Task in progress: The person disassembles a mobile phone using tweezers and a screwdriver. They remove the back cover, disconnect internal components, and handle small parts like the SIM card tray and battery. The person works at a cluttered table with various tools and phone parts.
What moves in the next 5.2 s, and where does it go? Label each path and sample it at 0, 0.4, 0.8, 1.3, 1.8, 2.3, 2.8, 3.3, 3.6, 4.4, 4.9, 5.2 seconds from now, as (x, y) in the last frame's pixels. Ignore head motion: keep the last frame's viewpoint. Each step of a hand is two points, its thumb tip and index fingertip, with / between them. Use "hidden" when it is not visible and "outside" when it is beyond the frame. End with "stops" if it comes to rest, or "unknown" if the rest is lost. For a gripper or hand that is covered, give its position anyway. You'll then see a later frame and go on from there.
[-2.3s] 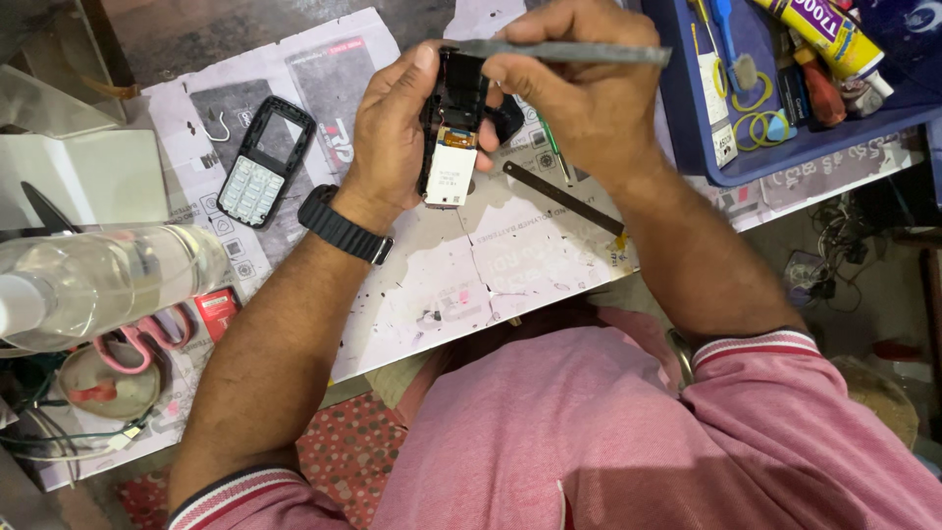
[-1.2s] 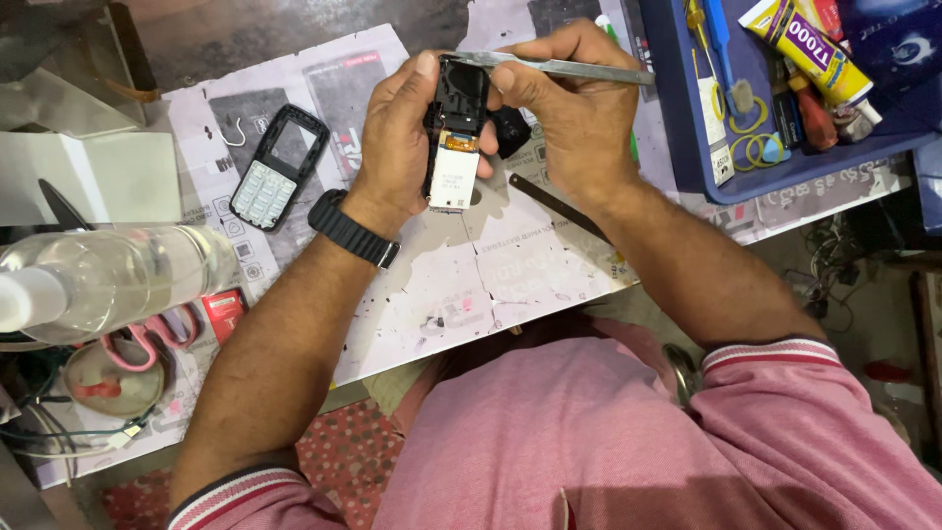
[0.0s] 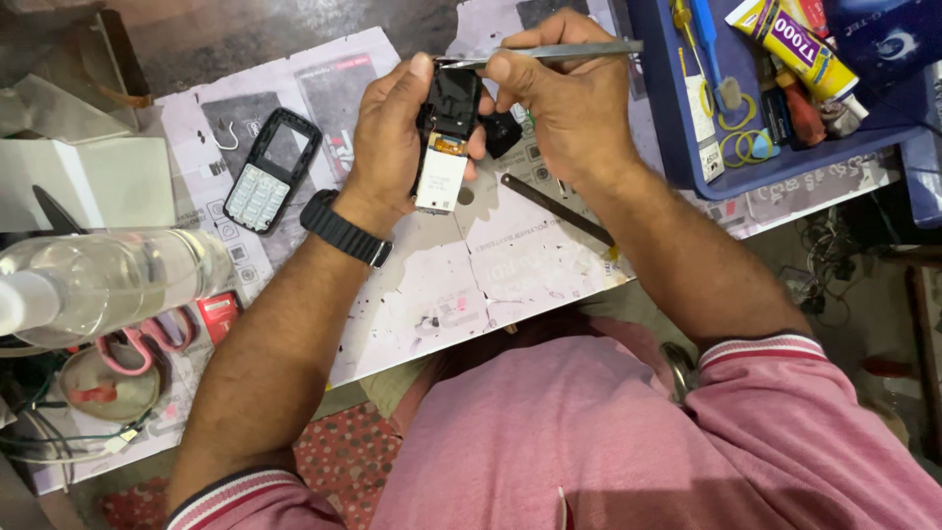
metal tweezers: (542, 53) (540, 62) (546, 56) (554, 51) (558, 52) (500, 121) (544, 152) (537, 133) (543, 161) (558, 229) (578, 189) (539, 242)
black phone body frame: (447, 128) (449, 126) (454, 129) (459, 131) (460, 132) (453, 122) (445, 119) (443, 114) (454, 129) (437, 131) (429, 129) (430, 126)
phone circuit board with white display: (440, 177) (443, 173) (448, 176) (451, 178) (451, 178) (450, 175) (441, 170) (451, 150) (462, 167) (480, 144) (495, 108) (472, 158)
left hand: (415, 52)/(467, 83) (416, 53)/(471, 77) (422, 56)/(478, 74) (429, 61)/(484, 75) (433, 62)/(483, 85) (433, 58)/(488, 72) (409, 65)/(467, 94) (412, 70)/(453, 80) (426, 71)/(443, 101) (408, 73)/(448, 75) (406, 66)/(449, 82) (427, 80)/(461, 74)
right hand: (497, 60)/(515, 49) (489, 69)/(511, 56) (490, 63)/(525, 49) (500, 61)/(528, 49) (501, 63)/(530, 50) (503, 138)/(495, 112) (486, 184)/(494, 156) (509, 167)/(520, 111) (460, 214)/(469, 164) (511, 163)/(515, 144) (530, 123)/(533, 105) (488, 189)/(492, 170)

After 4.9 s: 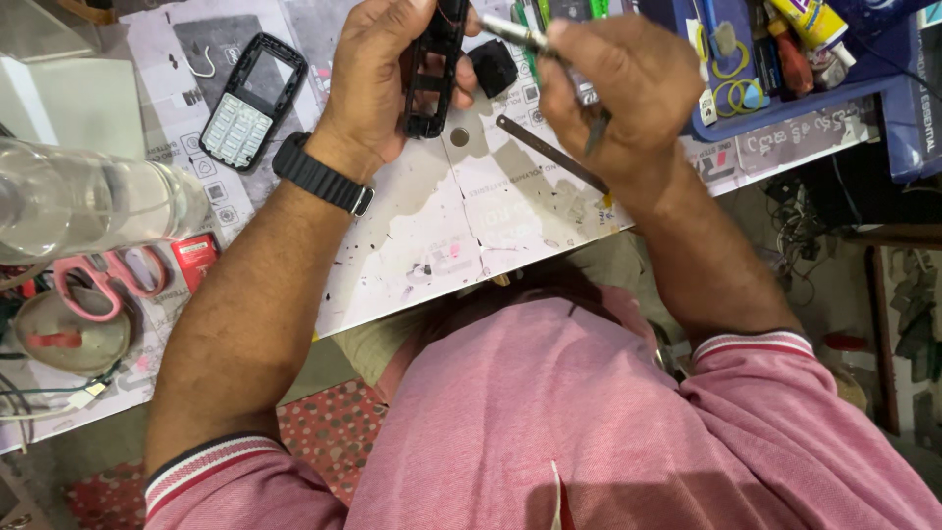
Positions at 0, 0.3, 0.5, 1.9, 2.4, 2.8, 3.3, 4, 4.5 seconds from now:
metal tweezers: (596, 125) (550, 187) (519, 210) (547, 78) (586, 90) (626, 103) (610, 83) (611, 75) (602, 70)
black phone body frame: (434, 65) (436, 62) (445, 68) (448, 172) (488, 80) (484, 115) (488, 98) stops
phone circuit board with white display: (512, 32) (483, 93) (472, 117) (463, 200) (490, 125) (484, 163) (487, 142) (482, 145) (477, 149)
left hand: outside/(457, 13) (436, 4)/(470, 5) (437, 11)/(484, 12) (442, 160)/(481, 140) (500, 93)/(532, 34) (491, 133)/(523, 87) (485, 84)/(522, 67) (482, 58)/(525, 71) (483, 53)/(519, 81)
right hand: (546, 53)/(555, 27) (497, 130)/(504, 105) (467, 163)/(479, 141) (549, 100)/(551, 6) outside (558, 94)/(559, 73) (537, 69)/(558, 50) stops

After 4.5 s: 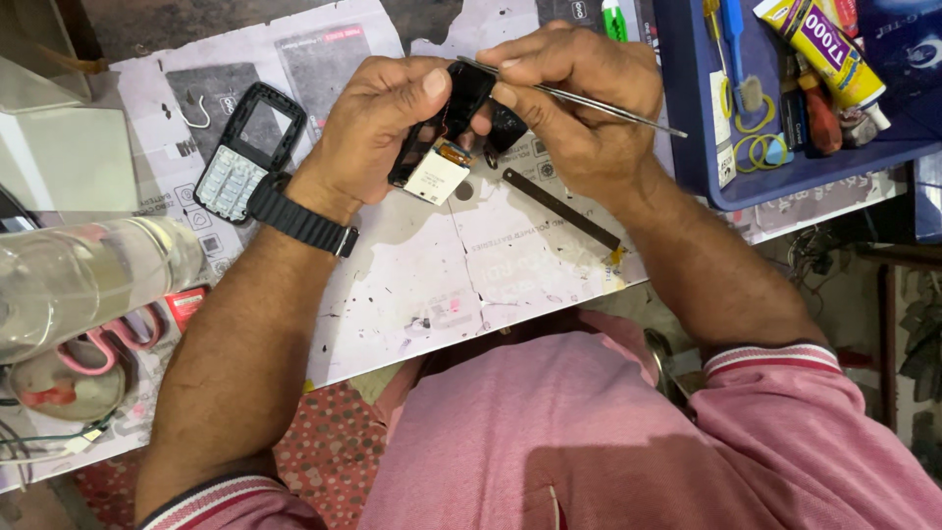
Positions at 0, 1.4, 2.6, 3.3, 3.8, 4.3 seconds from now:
metal tweezers: (571, 97) (591, 78) (627, 74) (636, 79) (622, 77) (625, 75)
black phone body frame: (442, 122) (448, 127) (459, 139) stops
phone circuit board with white display: (437, 175) (441, 179) (457, 180) stops
left hand: (438, 74)/(484, 98) (447, 77)/(494, 98) (465, 122)/(505, 98) (467, 143)/(507, 102) (463, 134)/(503, 107) (466, 131)/(507, 108)
right hand: (499, 87)/(514, 76) (517, 85)/(529, 66) (544, 81)/(553, 64) (554, 98)/(563, 85) (550, 96)/(559, 77) (549, 95)/(558, 76)

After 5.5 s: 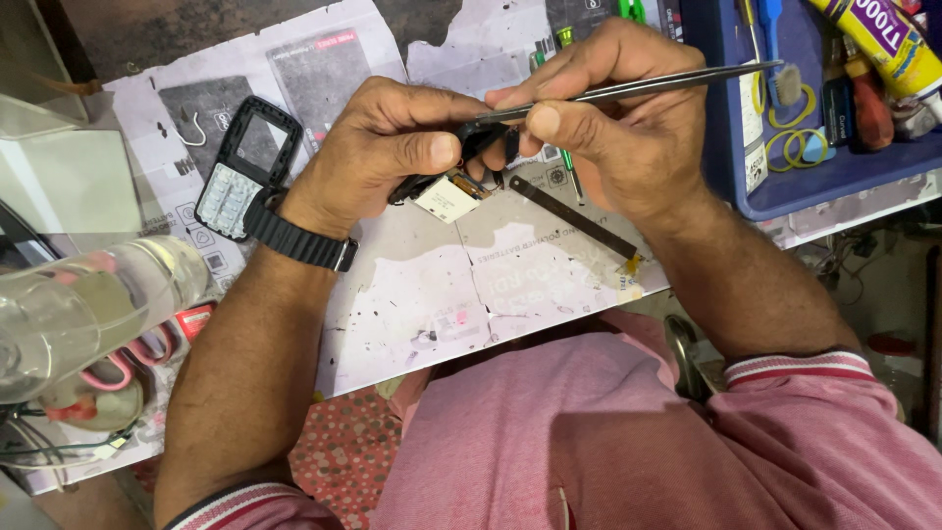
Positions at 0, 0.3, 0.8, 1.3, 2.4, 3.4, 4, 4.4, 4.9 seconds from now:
metal tweezers: (626, 90) (626, 90) (607, 72) (634, 51) (582, 77) (564, 62) (579, 71) (588, 71) (599, 64)
black phone body frame: (449, 158) (450, 158) (439, 146) (411, 148) (434, 144) (433, 145) (432, 143) (435, 142) (425, 146)
phone circuit board with white display: (447, 197) (448, 197) (447, 197) (427, 203) (459, 192) (467, 187) (467, 188) (472, 186) (462, 192)
left hand: (454, 150)/(499, 120) (453, 150)/(498, 116) (440, 109)/(497, 87) (399, 87)/(481, 84) (420, 79)/(468, 51) (419, 84)/(467, 57) stops
right hand: (544, 113)/(556, 89) (543, 114)/(555, 91) (541, 97)/outside (573, 84)/outside (509, 96)/(518, 68) (513, 71)/(519, 63) (510, 83)/(519, 67) (512, 78)/(521, 79) (526, 69)/(549, 48)

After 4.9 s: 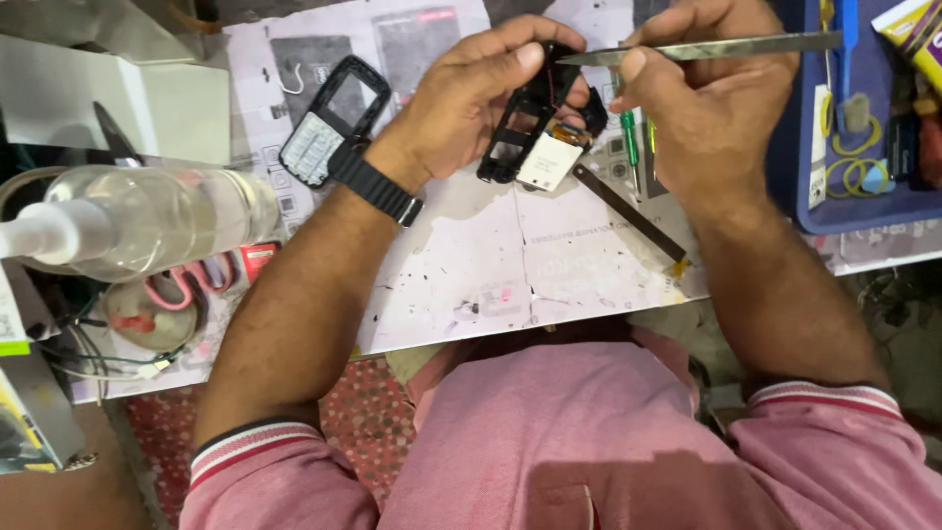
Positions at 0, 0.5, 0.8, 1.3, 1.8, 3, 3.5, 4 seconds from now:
metal tweezers: (699, 50) (689, 44) (695, 48) (678, 47) (681, 54) (694, 61) (690, 60) (673, 57)
left hand: (534, 51)/(578, 46) (531, 49)/(575, 36) (530, 53)/(573, 42) (527, 49)/(572, 37) (532, 63)/(577, 46) (544, 68)/(583, 56) stops
right hand: (633, 49)/(656, 34) (626, 46)/(653, 27) (630, 49)/(645, 40) (614, 51)/(629, 42) (618, 50)/(631, 46) (628, 57)/(632, 66) (627, 58)/(630, 72) (626, 56)/(625, 66)

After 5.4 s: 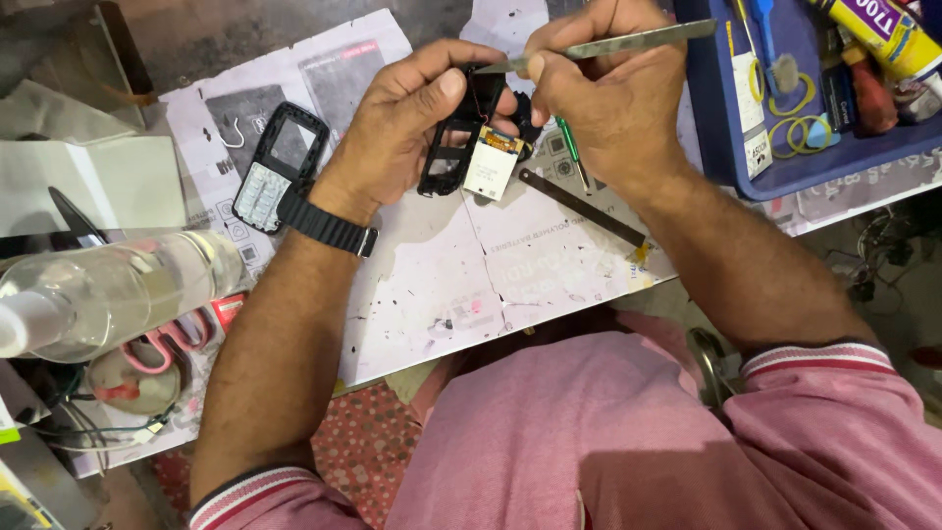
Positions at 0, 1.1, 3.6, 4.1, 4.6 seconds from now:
metal tweezers: (596, 49) (587, 31) hidden hidden hidden
black phone body frame: (459, 130) (464, 130) (389, 353) outside outside
phone circuit board with white display: (492, 166) (492, 169) (441, 326) stops
left hand: (455, 74)/(496, 59) (448, 72)/(501, 65) (346, 195)/(326, 194) (477, 304)/(475, 290) (609, 328)/(596, 264)
right hand: (539, 53)/(551, 45) (544, 36)/(543, 39) (476, 168)/(463, 146) unknown

